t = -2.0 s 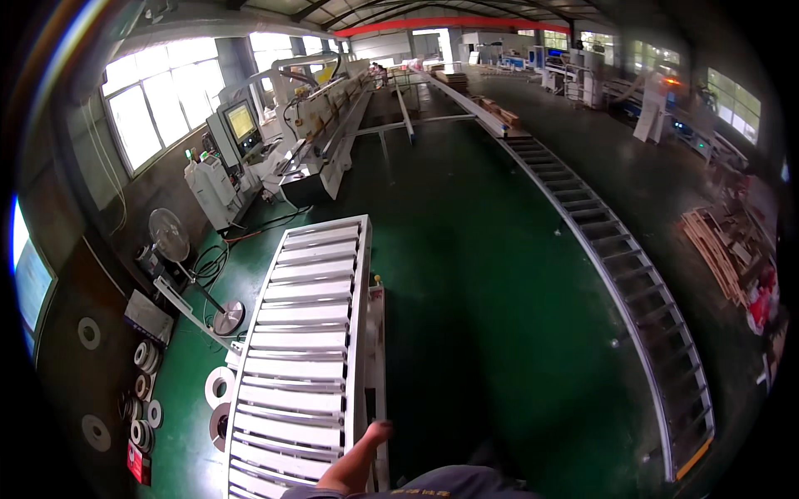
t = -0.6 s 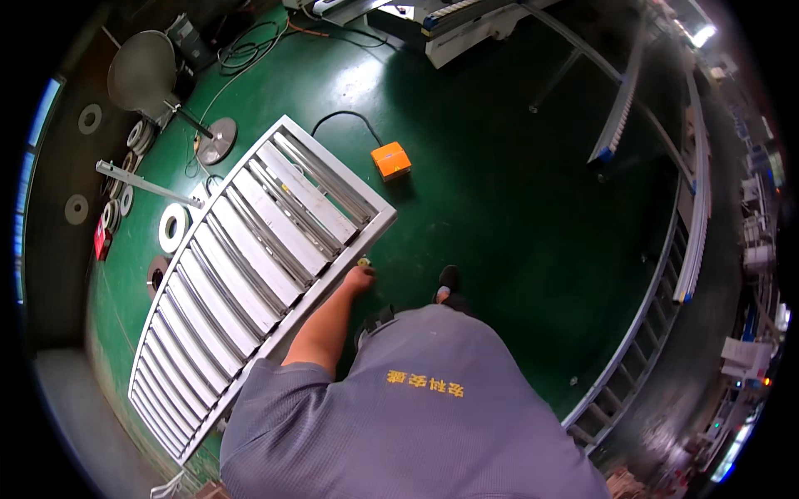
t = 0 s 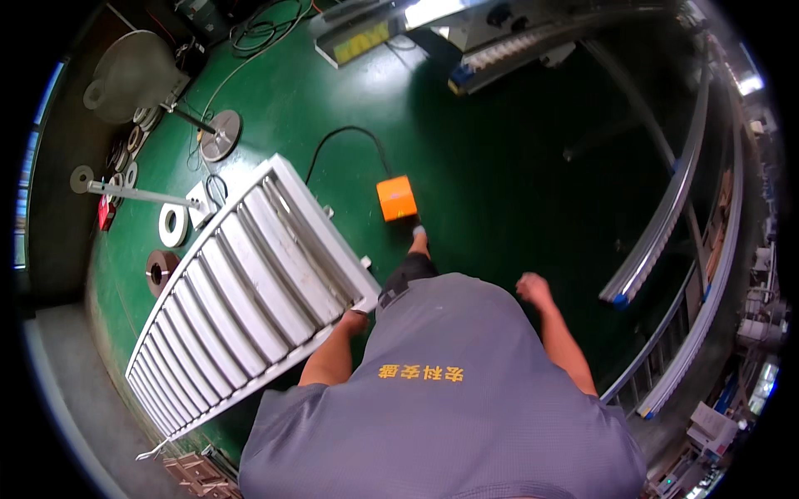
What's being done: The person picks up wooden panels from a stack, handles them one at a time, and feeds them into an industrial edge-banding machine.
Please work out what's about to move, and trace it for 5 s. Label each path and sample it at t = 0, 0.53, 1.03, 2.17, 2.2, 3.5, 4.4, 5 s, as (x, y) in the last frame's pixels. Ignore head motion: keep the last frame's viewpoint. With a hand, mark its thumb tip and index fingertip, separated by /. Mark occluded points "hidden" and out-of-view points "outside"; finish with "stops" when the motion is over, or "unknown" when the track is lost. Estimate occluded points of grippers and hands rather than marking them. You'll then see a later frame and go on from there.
left hand: (364, 322)/(365, 319) (375, 163)/(374, 156) (399, 287)/(400, 289) (386, 281)/(385, 277) (386, 284)/(384, 280) (395, 284)/(393, 280) (363, 240)/(362, 235) (251, 278)/(251, 282)
right hand: (521, 282)/(517, 284) (544, 151)/(551, 142) (480, 69)/(482, 74) (493, 66)/(491, 70) (493, 66)/(491, 70) (494, 65)/(492, 68) (487, 63)/(491, 70) (488, 70)/(490, 72)

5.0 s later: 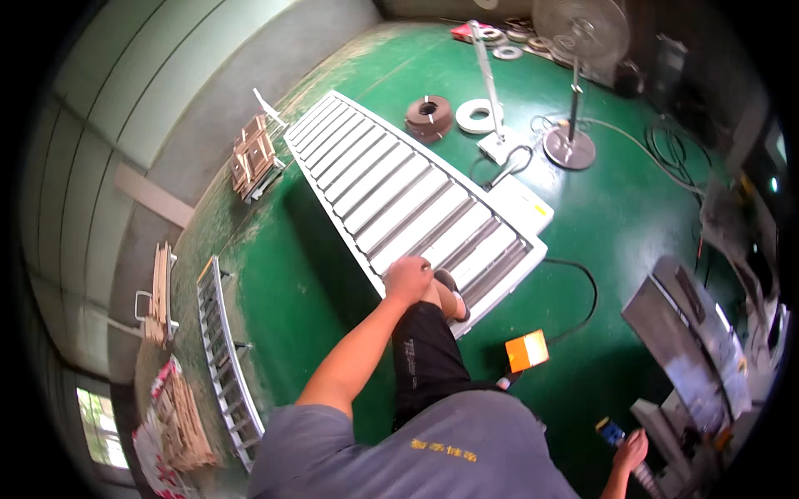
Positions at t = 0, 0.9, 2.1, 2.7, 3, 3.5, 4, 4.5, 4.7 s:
left hand: (428, 268)/(425, 264) (437, 263)/(432, 265) (437, 268)/(432, 272) (442, 269)/(437, 273) (442, 269)/(438, 273) (444, 271)/(440, 275) (451, 274)/(448, 278) (457, 278)/(454, 281) (456, 277)/(453, 281)

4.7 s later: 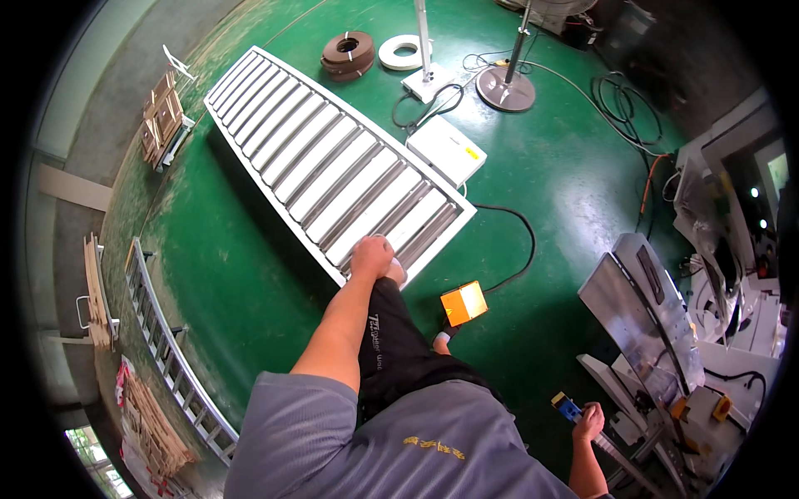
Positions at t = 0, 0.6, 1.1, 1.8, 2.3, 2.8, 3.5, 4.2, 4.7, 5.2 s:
left hand: (388, 247)/(384, 250) (359, 247)/(355, 243) (356, 316)/(352, 319) (347, 382)/(350, 382) (330, 417)/(332, 418) (258, 387)/(262, 384) (179, 313)/(181, 313) (164, 296)/(165, 294) (123, 235)/(124, 235) (129, 175)/(131, 172)
right hand: (593, 406)/(587, 408) (591, 398)/(587, 398) (593, 396)/(589, 397) (607, 370)/(608, 369) (558, 329)/(568, 332) (210, 262)/(217, 261) (283, 260)/(287, 257) (176, 198)/(179, 196) (175, 190)/(176, 193) (166, 152)/(174, 154)

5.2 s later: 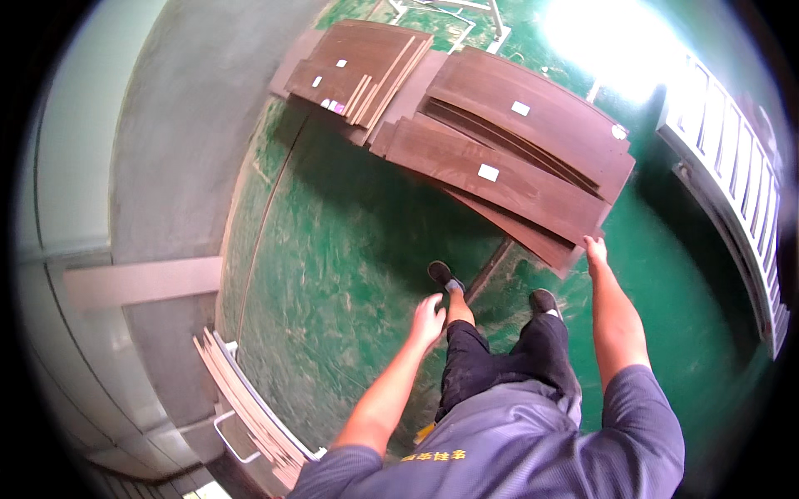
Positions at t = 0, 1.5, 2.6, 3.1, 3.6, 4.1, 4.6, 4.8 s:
stack of brown wooden panels: (487, 137) (487, 137) (487, 137) (487, 137) (487, 137) (487, 137) (487, 137) (468, 108)
left hand: (443, 309)/(439, 295) (457, 170)/(447, 144) (457, 169)/(447, 143) (454, 168)/(444, 141) (462, 170)/(451, 143) (458, 167)/(448, 142) (390, 56)/(390, 39) (382, 9)/outside
right hand: (584, 235)/(597, 236) (558, 224)/(585, 222) (558, 224)/(585, 222) (556, 221)/(584, 219) (565, 223)/(588, 221) (558, 213)/(581, 215) (477, 158)/(494, 165) (484, 172)/(499, 176)

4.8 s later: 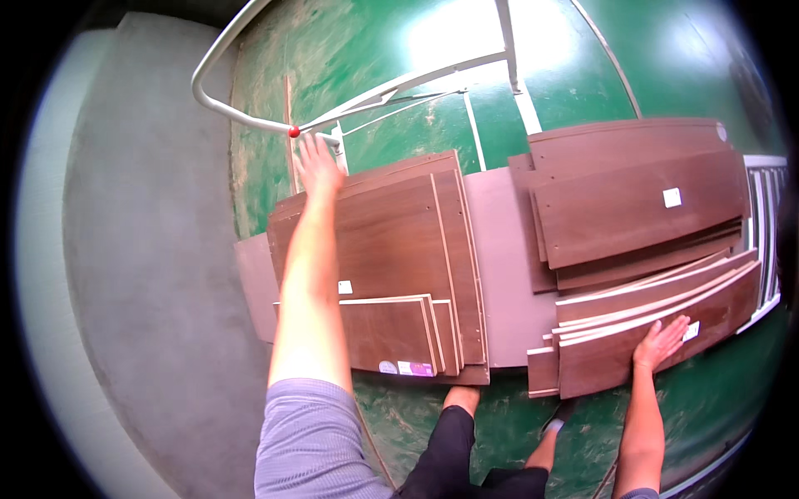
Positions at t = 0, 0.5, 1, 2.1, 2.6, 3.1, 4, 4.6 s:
stack of brown wooden panels: (587, 256) (601, 262) (586, 233) (598, 229) (617, 229) (640, 224) (689, 210) (679, 138)
roller transfer cart with white handle: (418, 112) (420, 109) (409, 129) stops
left hand: (337, 166)/(315, 133) (321, 154)/(307, 127) (559, 298)/(542, 248) (632, 348)/(634, 305) (663, 344)/(665, 303) (699, 330)/(702, 290) (747, 307)/(749, 287) (760, 259)/(756, 260)
right hand: (660, 321)/(684, 315) (670, 326)/(691, 318) (657, 306)/(690, 298) unknown

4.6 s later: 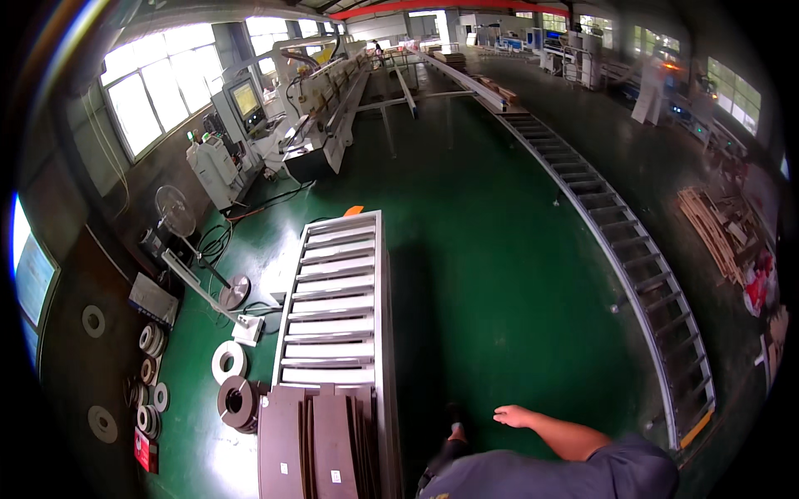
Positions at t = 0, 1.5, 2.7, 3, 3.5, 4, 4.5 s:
left hand: (397, 479)/(398, 481) (398, 227)/(398, 230) (372, 190)/(371, 196) (386, 190)/(385, 194) (368, 183)/(368, 189) (364, 190)/(364, 195) (365, 193)/(366, 197)
right hand: (492, 417)/(494, 412) (503, 227)/(503, 230) (344, 126)/(340, 125) (334, 135)/(333, 137) (336, 134)/(334, 135) stops

